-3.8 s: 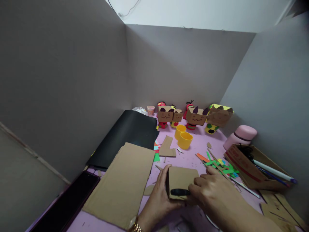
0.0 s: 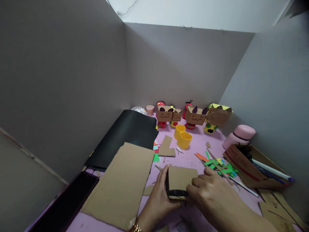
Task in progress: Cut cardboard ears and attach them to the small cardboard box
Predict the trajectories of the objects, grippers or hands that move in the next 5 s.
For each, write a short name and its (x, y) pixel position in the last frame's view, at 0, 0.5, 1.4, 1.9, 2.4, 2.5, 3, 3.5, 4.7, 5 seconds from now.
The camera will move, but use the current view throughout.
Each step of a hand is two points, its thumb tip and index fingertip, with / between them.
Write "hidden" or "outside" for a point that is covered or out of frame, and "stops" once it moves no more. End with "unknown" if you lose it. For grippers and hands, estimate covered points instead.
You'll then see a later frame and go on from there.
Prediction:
black-handled scissors: (183, 193) (186, 195) (189, 195) (190, 193) (209, 189) (218, 193) (212, 197) (214, 199) (183, 187) (182, 189)
right hand: (188, 186)/(194, 197) (193, 186)/(197, 198) (198, 188)/(199, 198) (196, 190)/(199, 199) (212, 187)/(210, 194) (219, 190)/(214, 196) (213, 194)/(218, 205) (216, 195)/(221, 206) (190, 187)/(194, 194) (189, 189)/(192, 194)

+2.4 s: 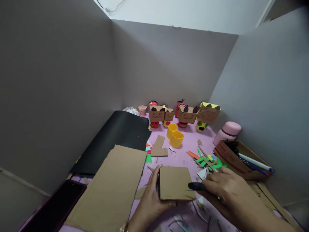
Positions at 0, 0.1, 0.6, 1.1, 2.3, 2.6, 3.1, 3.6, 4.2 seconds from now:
black-handled scissors: (200, 188) (208, 191) (202, 195) (205, 196) (175, 188) (174, 190) (174, 189) (174, 194) (179, 195)
right hand: (202, 185)/(200, 192) (208, 188)/(205, 194) (203, 192)/(208, 202) (207, 193)/(212, 203) (182, 188)/(185, 194) (180, 189)/(183, 195) (181, 188)/(183, 195) (183, 188)/(184, 197) (193, 187)/(190, 200)

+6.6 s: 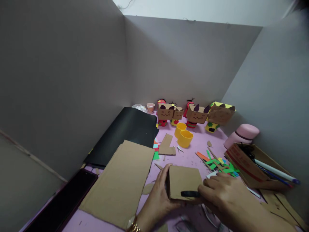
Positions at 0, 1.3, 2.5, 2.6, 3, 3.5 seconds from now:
black-handled scissors: (194, 194) (194, 194) (234, 203) (233, 203) (232, 202) (237, 190)
left hand: (185, 207)/(171, 164) (187, 207)/(171, 164) (181, 195)/(172, 172) (180, 195)/(171, 172) (179, 193)/(172, 174) (179, 190)/(167, 161)
right hand: (208, 188)/(205, 201) (206, 183)/(206, 200) (224, 193)/(223, 195) unknown

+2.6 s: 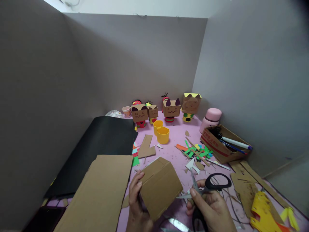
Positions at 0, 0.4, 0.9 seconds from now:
black-handled scissors: (200, 193) (200, 192) (207, 176)
left hand: (158, 200)/(139, 183) (158, 198)/(140, 185) (157, 195)/(143, 169)

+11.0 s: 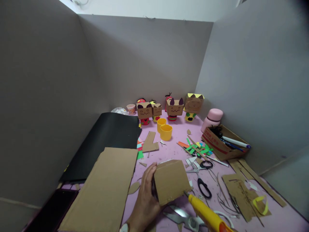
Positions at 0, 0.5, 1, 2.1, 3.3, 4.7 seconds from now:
small cardboard box: (171, 182) (171, 182) (168, 177) stops
oval cardboard ear: hidden hidden (216, 225) (203, 186) (183, 176) (183, 177)
left hand: (170, 197)/(156, 168) (170, 196)/(155, 168) (167, 187)/(151, 162) (166, 189)/(152, 160) stops

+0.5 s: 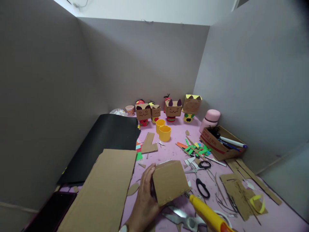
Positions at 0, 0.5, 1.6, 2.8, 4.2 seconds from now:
small cardboard box: (170, 182) (167, 177) stops
oval cardboard ear: hidden (215, 224) (201, 185) (182, 176) (182, 177)
left hand: (170, 197)/(155, 169) (167, 188)/(151, 162) (166, 190)/(151, 161) stops

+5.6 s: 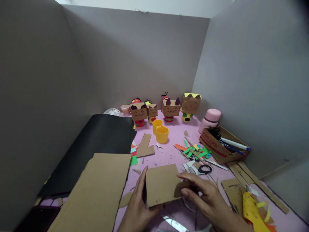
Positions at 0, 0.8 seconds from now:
right hand: (184, 189)/(177, 179) (185, 186)/(183, 197)

